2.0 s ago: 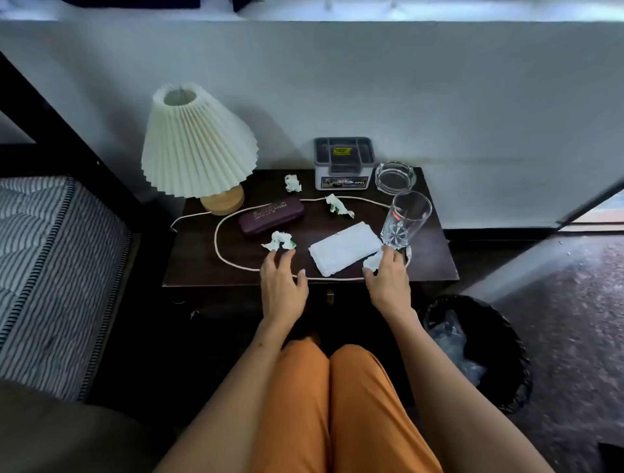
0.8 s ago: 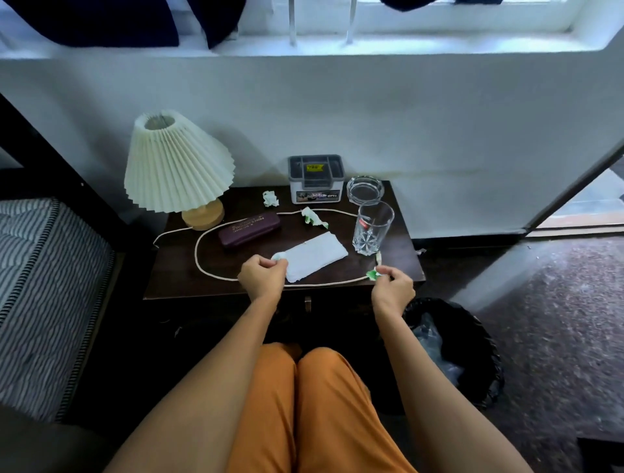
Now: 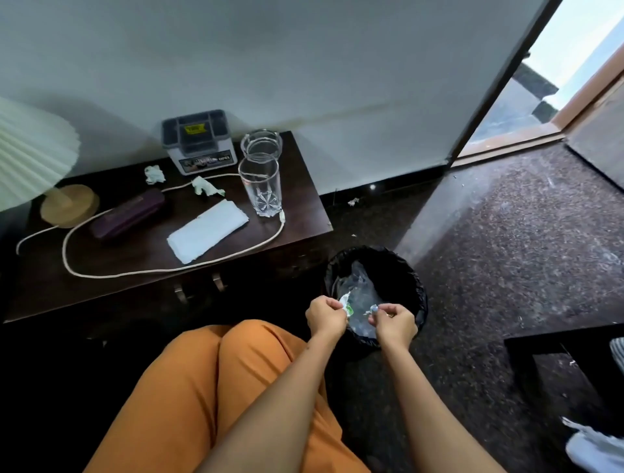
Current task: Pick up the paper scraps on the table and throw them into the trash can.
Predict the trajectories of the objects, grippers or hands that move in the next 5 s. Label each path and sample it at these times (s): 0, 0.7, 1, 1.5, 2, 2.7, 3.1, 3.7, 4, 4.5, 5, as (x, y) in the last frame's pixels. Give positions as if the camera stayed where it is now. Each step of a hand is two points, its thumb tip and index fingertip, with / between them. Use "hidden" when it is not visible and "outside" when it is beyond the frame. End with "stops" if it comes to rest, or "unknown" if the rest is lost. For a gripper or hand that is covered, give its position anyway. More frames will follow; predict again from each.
crumpled white-green paper scrap: (345, 304) (368, 313) (354, 316) stops
small crumpled white paper scrap: (154, 175) (154, 175) (154, 175) (154, 175) (154, 175) (154, 175) (152, 170) (163, 189) (182, 189) (274, 240) (352, 284)
long crumpled green-white paper scrap: (206, 186) (206, 186) (206, 186) (206, 186) (206, 186) (206, 186) (198, 182) (189, 170) (204, 189) (283, 233) (371, 297)
left hand: (340, 313)/(344, 308) (354, 307)/(359, 301) (305, 280)/(312, 280) (143, 267)/(142, 259) (118, 231)/(116, 223) (145, 185)/(151, 173) (165, 186)/(169, 177) (153, 176)/(153, 176) (179, 180)/(171, 174) (272, 237)/(273, 228) (351, 292)/(349, 286)
right hand: (377, 311)/(372, 310) (391, 300)/(399, 296) (364, 286)/(363, 281) (221, 247)/(232, 233) (181, 209)/(185, 195) (184, 192)/(186, 181) (197, 196)/(193, 188) (184, 174)/(182, 168) (199, 194)/(187, 185) (284, 228)/(272, 235) (374, 298)/(375, 294)

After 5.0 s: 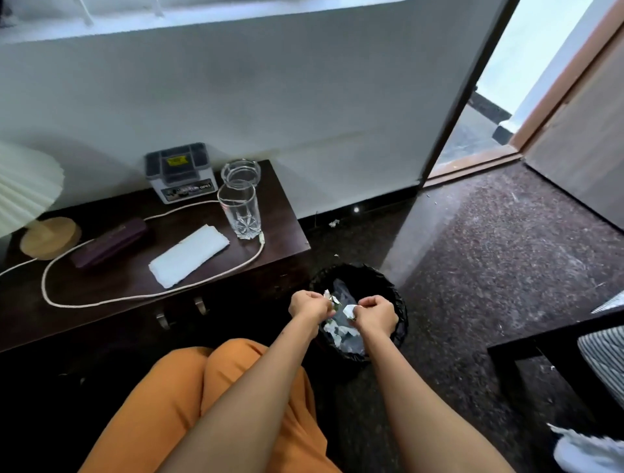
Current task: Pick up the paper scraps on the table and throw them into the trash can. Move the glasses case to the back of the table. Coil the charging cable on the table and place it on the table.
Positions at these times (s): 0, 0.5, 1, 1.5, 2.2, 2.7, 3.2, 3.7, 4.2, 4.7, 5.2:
small crumpled white paper scrap: (331, 298) (359, 311) (347, 330) hidden hidden hidden hidden hidden hidden hidden hidden
long crumpled green-white paper scrap: (350, 311) (374, 316) (367, 324) hidden hidden hidden hidden hidden hidden hidden hidden
maroon glasses case: (109, 243) (109, 243) (109, 243) (109, 243) (109, 243) (109, 243) (107, 241) (110, 200) (118, 193) stops
white charging cable: (46, 297) (46, 297) (46, 297) (46, 297) (46, 297) (46, 297) (46, 297) (46, 297) (46, 297) (46, 297) (57, 283)
left hand: (330, 307)/(327, 301) (348, 316)/(352, 307) (327, 305)/(336, 300) (244, 296)/(249, 292) (46, 289)/(89, 300) (29, 264)/(73, 280) (62, 247)/(69, 261) (90, 217)/(97, 223) (106, 211)/(94, 203) (179, 264)/(169, 249) (201, 279)/(206, 287)
right hand: (353, 312)/(353, 307) (371, 324)/(370, 316) (380, 327)/(373, 317) (317, 302)/(308, 299) (171, 271)/(175, 268) (142, 254)/(154, 245) (120, 237)/(138, 220) (120, 210)/(130, 192) (132, 216)/(139, 189) (171, 226)/(162, 220) (168, 183)/(155, 173)

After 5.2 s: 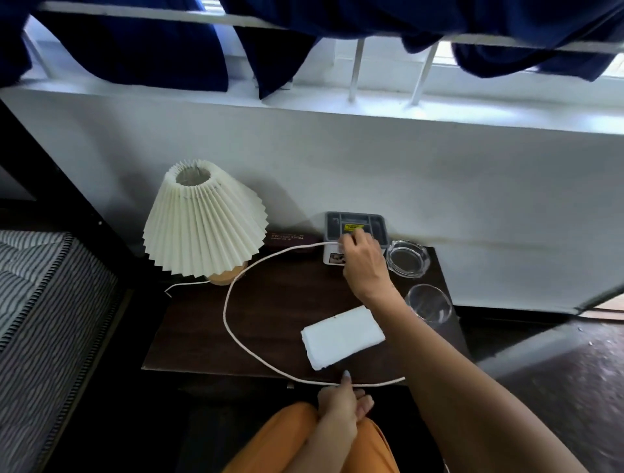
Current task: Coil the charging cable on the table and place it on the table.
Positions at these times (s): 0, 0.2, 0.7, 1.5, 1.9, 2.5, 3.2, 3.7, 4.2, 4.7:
white charging cable: (226, 322) (257, 287) (265, 226) (365, 272) (418, 232) (441, 221) (407, 147) (430, 18) outside outside
left hand: (350, 372)/(357, 387) (352, 384)/(362, 393) (317, 307)/(312, 281) (374, 220)/(370, 221) (375, 171)/(381, 172) (309, 96)/(330, 123) outside (442, 17)/(479, 19) unknown
right hand: (358, 262)/(347, 247) (374, 240)/(364, 217) (420, 279)/(421, 262) (400, 265)/(434, 219) (404, 151)/(406, 130) (462, 113)/(457, 132) (408, 161)/(397, 207) outside outside (505, 18)/(504, 82)

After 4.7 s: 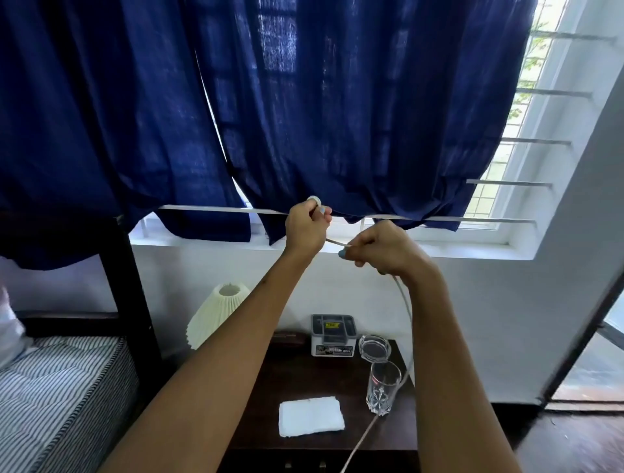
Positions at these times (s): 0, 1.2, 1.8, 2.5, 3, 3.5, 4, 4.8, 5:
white charging cable: (325, 229) (318, 224) (340, 222) (311, 222) (323, 243) (335, 246) (301, 252) (325, 257) (315, 254)
left hand: (317, 208)/(326, 213) (313, 206)/(325, 210) (341, 213)/(362, 221) (309, 211)/(319, 222) (323, 229)/(346, 239) (331, 231)/(349, 233) (298, 246)/(310, 261) (318, 243)/(346, 247) (305, 238)/(330, 242)
right hand: (341, 250)/(347, 259) (331, 245)/(335, 259) (354, 203)/(353, 204) (326, 250)/(328, 261) (339, 221)/(340, 217) (340, 252)/(336, 250) (306, 291)/(306, 295) (338, 252)/(333, 247) (322, 271)/(317, 267)

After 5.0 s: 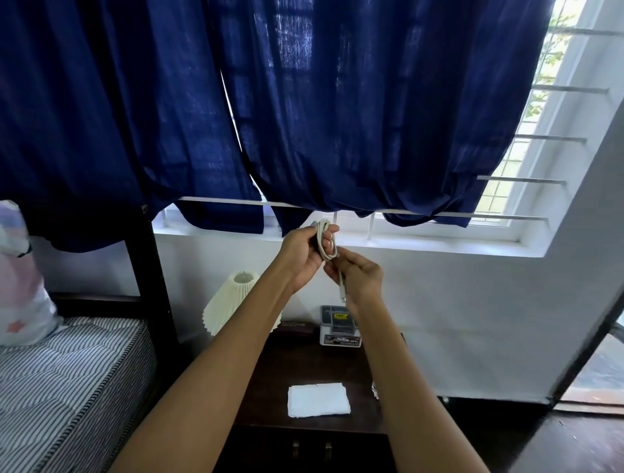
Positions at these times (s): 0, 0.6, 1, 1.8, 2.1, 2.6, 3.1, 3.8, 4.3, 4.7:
white charging cable: (327, 241) (315, 247) (316, 246) (314, 248) (316, 249) (317, 250) (318, 254) (320, 248) (318, 251) (318, 254)
left hand: (318, 226)/(340, 230) (307, 229)/(321, 237) (309, 233)/(322, 235) (313, 244)/(321, 239) (315, 247)/(321, 242) (316, 250)/(324, 244) (318, 255)/(324, 248) (321, 251)/(330, 245) (317, 259)/(324, 254) (320, 238)/(326, 249)
right hand: (333, 258)/(328, 254) (320, 259)/(319, 256) (322, 254)/(323, 244) (318, 255)/(324, 248) (317, 261)/(321, 254) (313, 261)/(320, 255) (316, 260)/(320, 254) (327, 262)/(324, 254) (331, 259)/(323, 253) (322, 267)/(319, 257)

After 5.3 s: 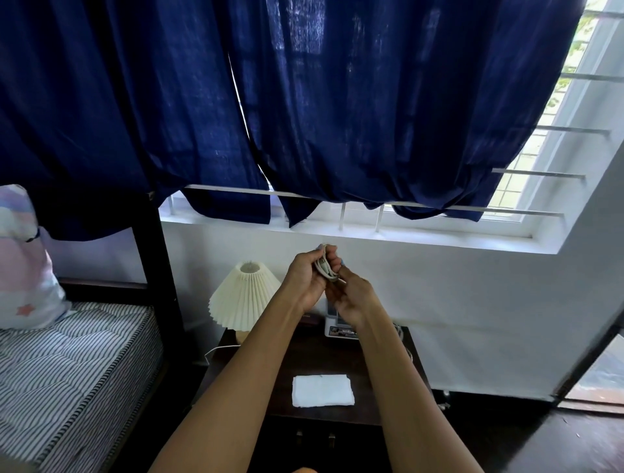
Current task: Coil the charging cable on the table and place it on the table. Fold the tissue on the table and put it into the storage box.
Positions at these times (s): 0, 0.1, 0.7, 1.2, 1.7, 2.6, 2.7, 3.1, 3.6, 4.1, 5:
white charging cable: (327, 266) (327, 267) (320, 267) (291, 332) (260, 372) (252, 359) stops
flat white tissue: (323, 390) (323, 390) (323, 390) (323, 390) (323, 390) (323, 390) (323, 390) (323, 390) (322, 389) (324, 390) (318, 371)
left hand: (323, 248)/(338, 249) (325, 251)/(340, 252) (316, 262)/(323, 263) (282, 333)/(281, 328) (251, 375)/(249, 373) (248, 366)/(241, 364) (250, 368)/(241, 365) (287, 380)/(276, 379) (309, 389)/(289, 390) (317, 387)/(301, 396) (313, 381)/(312, 377)
right hand: (335, 267)/(325, 267) (335, 268)/(326, 268) (328, 270)/(318, 272) (300, 325)/(303, 331) (272, 373)/(267, 367) (269, 368)/(269, 351) (276, 369)/(275, 351) (322, 379)/(330, 368) (330, 395)/(341, 384) (334, 395)/(342, 387) (330, 371)/(312, 399)

